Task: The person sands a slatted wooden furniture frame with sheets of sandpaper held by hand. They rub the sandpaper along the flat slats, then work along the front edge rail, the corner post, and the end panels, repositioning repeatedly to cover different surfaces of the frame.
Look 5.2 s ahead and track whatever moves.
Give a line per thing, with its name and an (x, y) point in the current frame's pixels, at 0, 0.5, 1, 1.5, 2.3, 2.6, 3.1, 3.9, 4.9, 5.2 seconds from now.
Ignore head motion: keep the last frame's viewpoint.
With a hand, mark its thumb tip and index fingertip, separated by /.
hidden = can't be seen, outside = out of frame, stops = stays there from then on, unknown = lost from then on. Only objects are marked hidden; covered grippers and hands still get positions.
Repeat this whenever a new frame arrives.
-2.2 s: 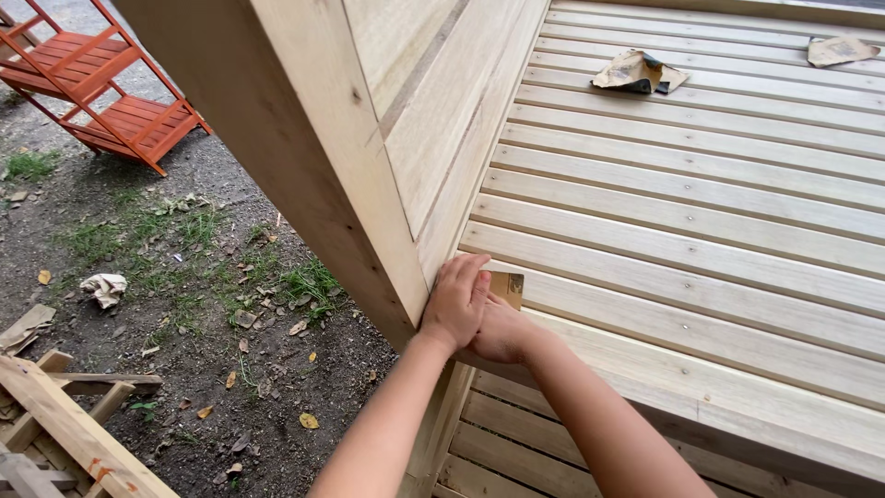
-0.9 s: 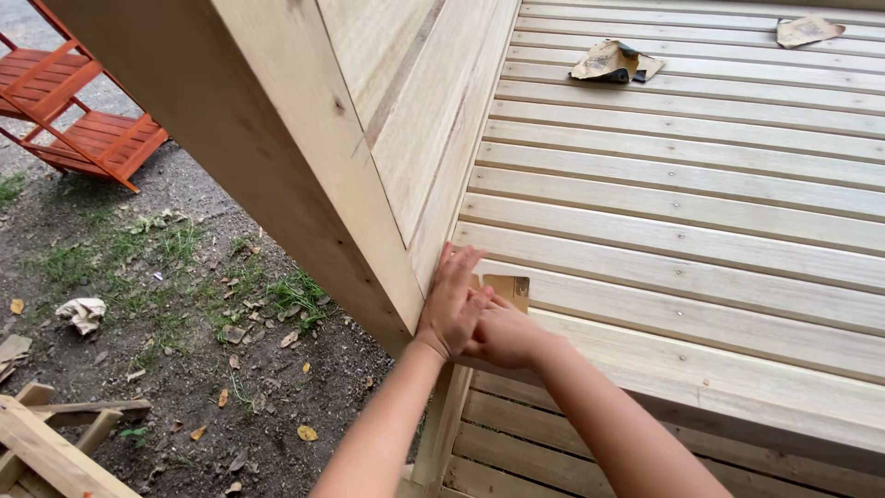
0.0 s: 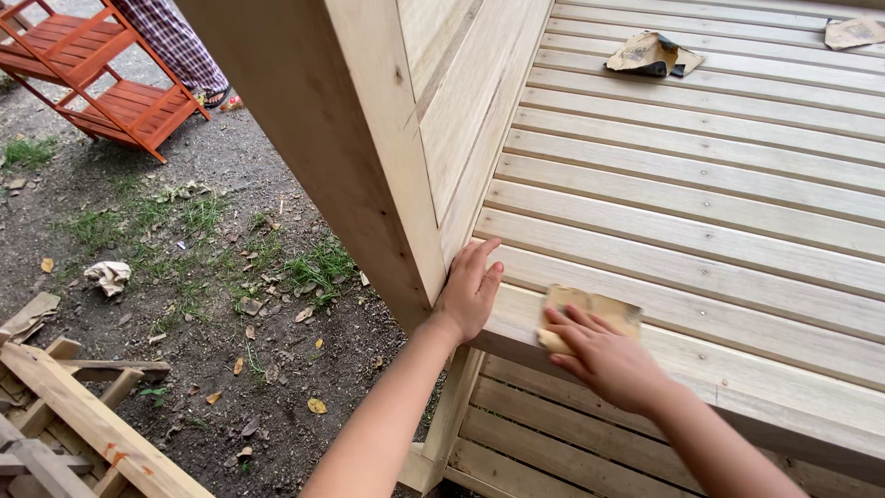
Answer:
tan sandpaper sheet: (592, 314) (534, 299) (530, 287) (557, 308) (530, 302) (537, 301) (497, 277) (548, 304) (697, 342) (587, 311)
left hand: (501, 267)/(496, 241) (498, 262)/(494, 240) (516, 286)/(501, 237) (506, 286)/(495, 239) (495, 283)/(483, 237) (493, 281)/(479, 236) (490, 283)/(477, 237) (489, 284)/(476, 234) (532, 307)/(530, 277) (529, 308)/(526, 289)
right hand: (548, 356)/(546, 308) (481, 337)/(487, 301) (489, 339)/(486, 315) (528, 379)/(507, 315) (500, 377)/(486, 308) (506, 355)/(493, 312) (455, 332)/(443, 311) (520, 334)/(501, 305) (659, 359)/(635, 329) (555, 341)/(537, 312)

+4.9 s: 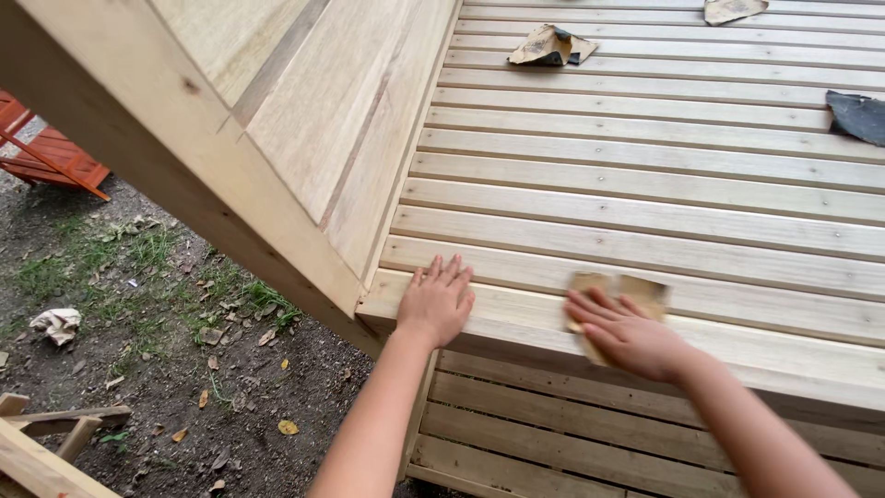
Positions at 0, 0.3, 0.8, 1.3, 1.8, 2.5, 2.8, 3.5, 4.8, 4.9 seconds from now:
tan sandpaper sheet: (617, 304) (519, 288) (666, 316) (799, 338) (647, 322) (581, 315) (660, 329) (458, 297) (604, 323) (686, 347)
left hand: (471, 292)/(469, 265) (467, 293)/(465, 277) (522, 304)/(519, 298) (573, 316)/(567, 302) (546, 305)/(550, 290) (472, 287)/(456, 253) (417, 296)/(398, 261) (399, 281)/(388, 247) (487, 301)/(476, 265) (500, 304)/(489, 268)
right hand: (584, 324)/(566, 300) (491, 319)/(476, 296) (632, 339)/(610, 311) (749, 356)/(720, 327) (607, 365)/(620, 337) (539, 348)/(546, 323) (617, 361)/(622, 336) (430, 326)/(435, 306) (549, 340)/(578, 306) (619, 339)/(666, 305)

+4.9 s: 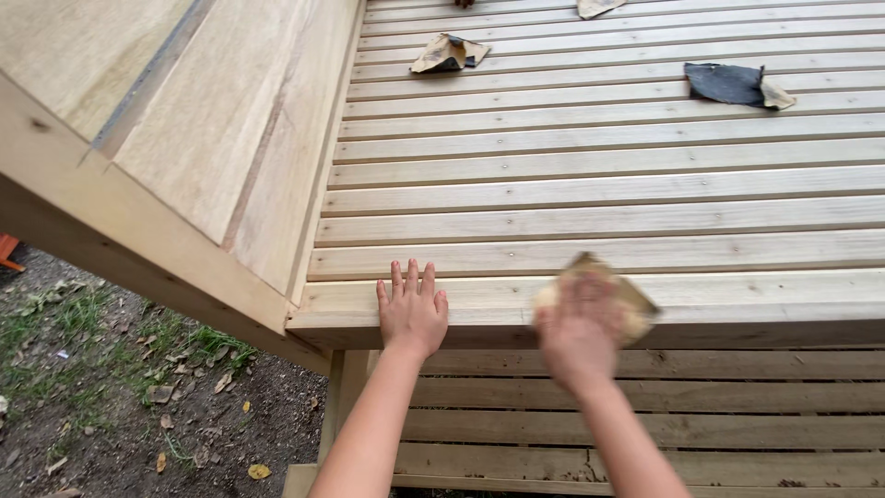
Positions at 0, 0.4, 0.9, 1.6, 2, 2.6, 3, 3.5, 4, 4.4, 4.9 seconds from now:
tan sandpaper sheet: (597, 299) (573, 305) (577, 306) (675, 319) (656, 333) (639, 334) (648, 339) (645, 331) (601, 321) (576, 320) (493, 313)
left hand: (440, 293)/(426, 262) (478, 293)/(468, 263) (499, 294)/(479, 263) (501, 295)/(483, 267) (513, 296)/(490, 268) (508, 294)/(490, 272) (502, 295)/(486, 274) (491, 292)/(480, 269) (485, 292)/(476, 269) (494, 292)/(478, 263) (444, 322)/(397, 311)
right hand: (544, 304)/(577, 267) (524, 324)/(556, 284) (533, 319)/(559, 287) (632, 309)/(691, 308) (670, 313)/(664, 321) (713, 329)/(667, 297) (705, 328)/(665, 290) (692, 312)/(659, 287) (637, 322)/(615, 299) (609, 314)/(584, 287) (520, 308)/(494, 287)

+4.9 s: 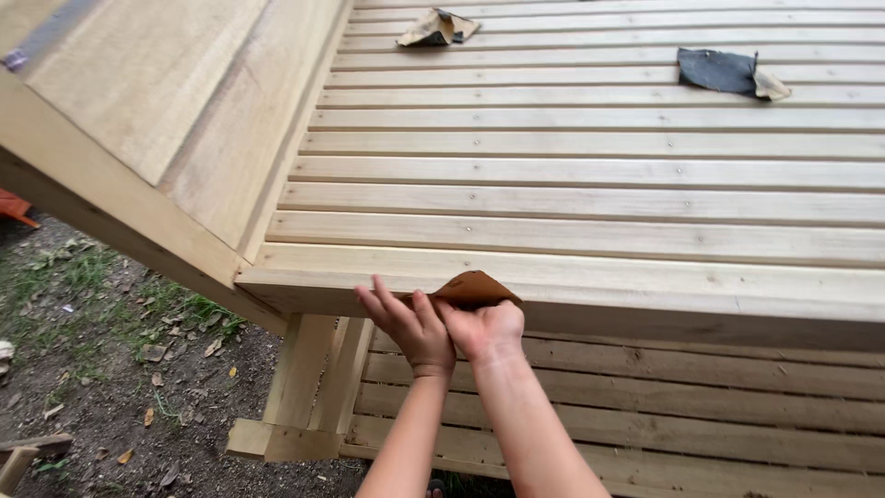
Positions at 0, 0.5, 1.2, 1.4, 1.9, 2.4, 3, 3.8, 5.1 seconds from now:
tan sandpaper sheet: (470, 292) (429, 268) (310, 289) (304, 288) (270, 289) (251, 316) (279, 304) (246, 303) (309, 298)
left hand: (416, 293)/(373, 280) (375, 268)/(410, 261) (274, 286)/(260, 304) (291, 292)/(270, 326) (245, 291)/(264, 279) (240, 311)/(253, 310) (273, 303)/(271, 299) (246, 301)/(257, 282) (314, 294)/(292, 299)
right hand: (496, 288)/(474, 267) (456, 274)/(418, 278) (346, 296)/(341, 260) (348, 284)/(333, 269) (335, 297)/(331, 290) (354, 279)/(343, 280) (341, 279)/(330, 271) (325, 298)/(309, 278) (323, 298)/(307, 269)

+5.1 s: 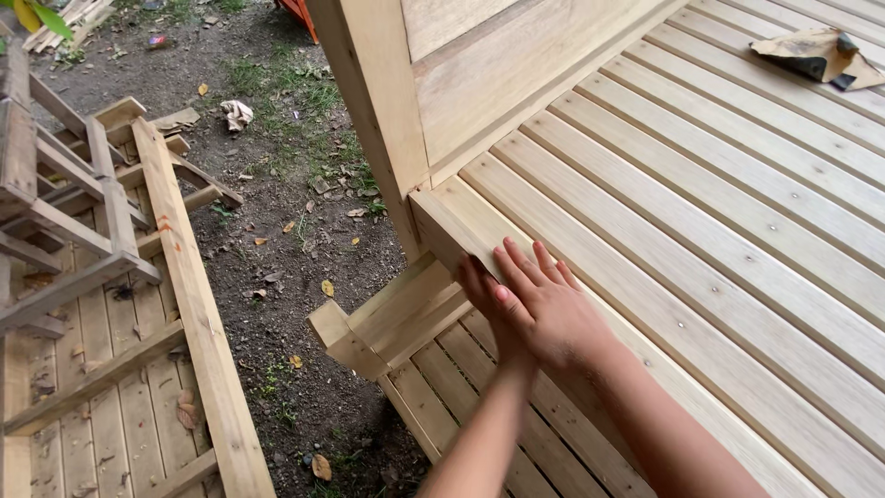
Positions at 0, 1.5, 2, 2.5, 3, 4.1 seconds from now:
tan sandpaper sheet: (478, 268) (420, 218) (422, 203) (430, 208) (417, 214) (484, 269)
left hand: (487, 271)/(462, 255) (417, 220)/(422, 217) (434, 210)/(406, 204) (443, 216)/(412, 209) (429, 226)/(428, 215) (496, 278)/(475, 268)
right hand: (497, 289)/(500, 246) (513, 277)/(506, 246) (515, 275)/(506, 245) (511, 277)/(504, 247) (510, 278)/(501, 246) (519, 262)/(512, 234)

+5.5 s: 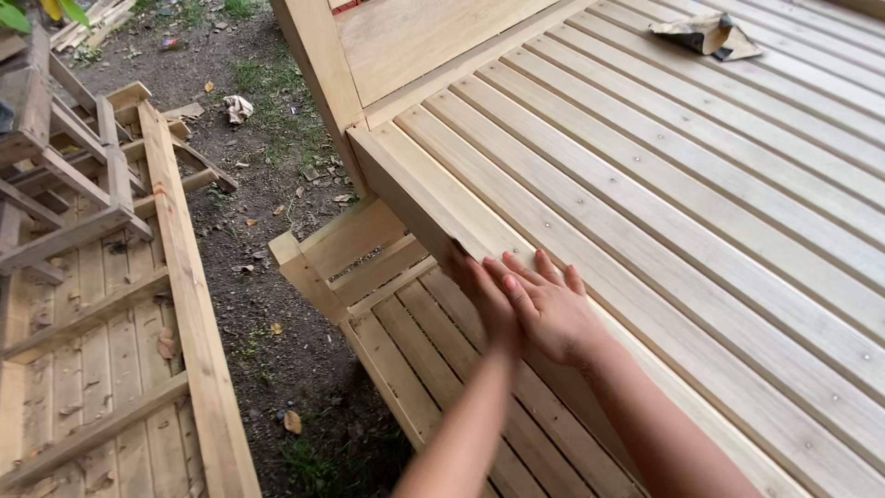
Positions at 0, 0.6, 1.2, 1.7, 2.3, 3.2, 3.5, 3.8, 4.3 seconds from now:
tan sandpaper sheet: (462, 252) (482, 261) (436, 232) (461, 241) (440, 244) (421, 228) (408, 204) (435, 246) (406, 216)
left hand: (469, 255)/(450, 241) (490, 277)/(474, 248) (438, 243)/(422, 224) (464, 257)/(439, 238) (455, 256)/(433, 239) (417, 230)/(421, 220) (407, 207)/(390, 192) (427, 249)/(420, 235) (410, 224)/(405, 211)

